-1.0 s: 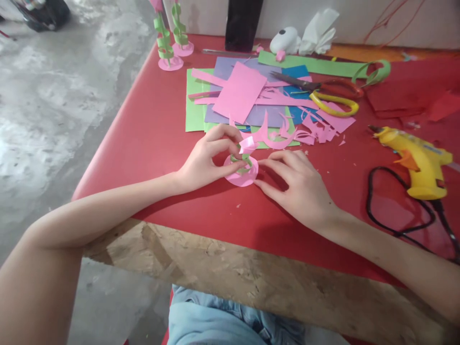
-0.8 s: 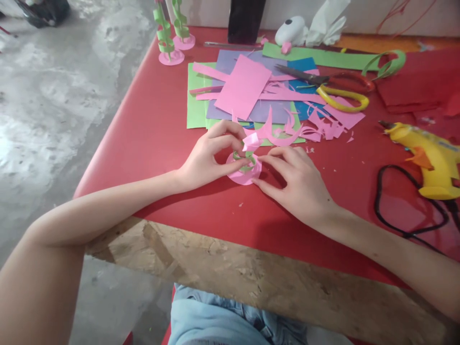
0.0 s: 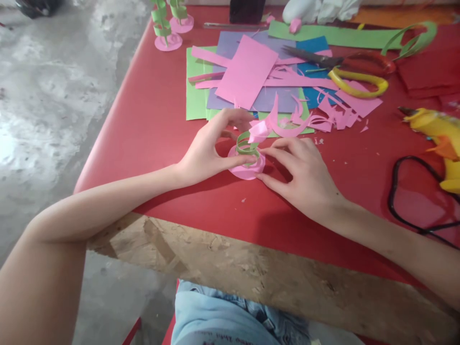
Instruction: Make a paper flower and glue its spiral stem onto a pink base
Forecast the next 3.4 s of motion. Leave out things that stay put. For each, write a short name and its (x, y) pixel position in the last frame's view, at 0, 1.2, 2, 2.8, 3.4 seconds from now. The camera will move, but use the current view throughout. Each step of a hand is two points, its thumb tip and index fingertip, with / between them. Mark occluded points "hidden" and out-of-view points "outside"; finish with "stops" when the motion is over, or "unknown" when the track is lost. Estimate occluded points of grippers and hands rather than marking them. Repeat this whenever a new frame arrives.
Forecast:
pink paper flower with green spiral stem and round base: (249, 150) (248, 153) (249, 154) (253, 161) (259, 166)
left hand: (252, 163)/(256, 124) (258, 156)/(256, 136) (227, 153)/(231, 156) (231, 192)/(238, 184) (236, 188)/(239, 183)
right hand: (258, 172)/(260, 154) (250, 153)/(256, 140) (253, 152)/(260, 148) (259, 163)/(248, 151) (265, 164)/(257, 158)

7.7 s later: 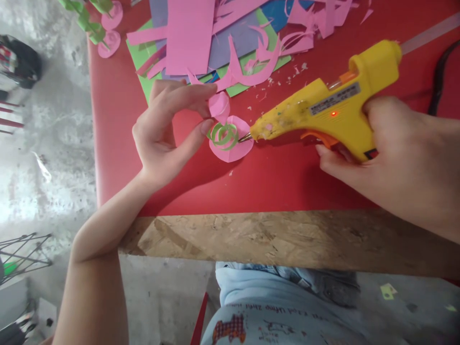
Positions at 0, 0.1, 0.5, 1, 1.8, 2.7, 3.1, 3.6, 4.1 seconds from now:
yellow hot glue gun: hidden (335, 105) (336, 104) (336, 109) (340, 108) (361, 113) (359, 105) (338, 106) (338, 107)
left hand: (214, 124)/(224, 86) (215, 125)/(224, 87) (215, 128)/(223, 89) (217, 129)/(223, 87) (215, 129)/(218, 89) (219, 131)/(223, 85) (218, 128)/(224, 83) (216, 128)/(227, 87) (218, 134)/(228, 83)

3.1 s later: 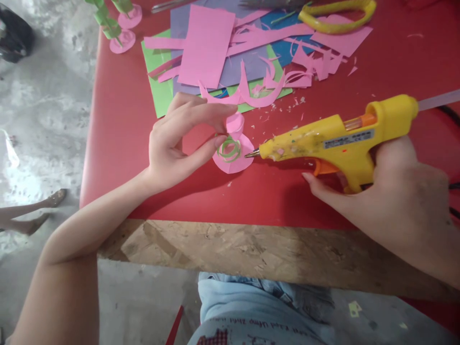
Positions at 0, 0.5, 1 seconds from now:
yellow hot glue gun: (346, 142) (329, 139) (329, 139)
right hand: (309, 176)/(348, 156) (299, 181)/(334, 146) (293, 176)/(338, 145)

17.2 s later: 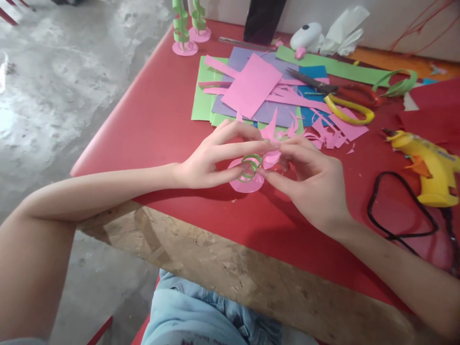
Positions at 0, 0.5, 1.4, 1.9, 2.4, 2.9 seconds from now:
left hand: (251, 167)/(284, 149) (254, 164)/(292, 140) (252, 175)/(274, 145) (256, 186)/(266, 161) (254, 185)/(265, 161) (253, 183)/(264, 162)
right hand: (260, 169)/(261, 158) (261, 168)/(261, 163) (264, 171)/(262, 165) (263, 169)/(262, 167) (263, 168)/(260, 170) (261, 167)/(258, 168)

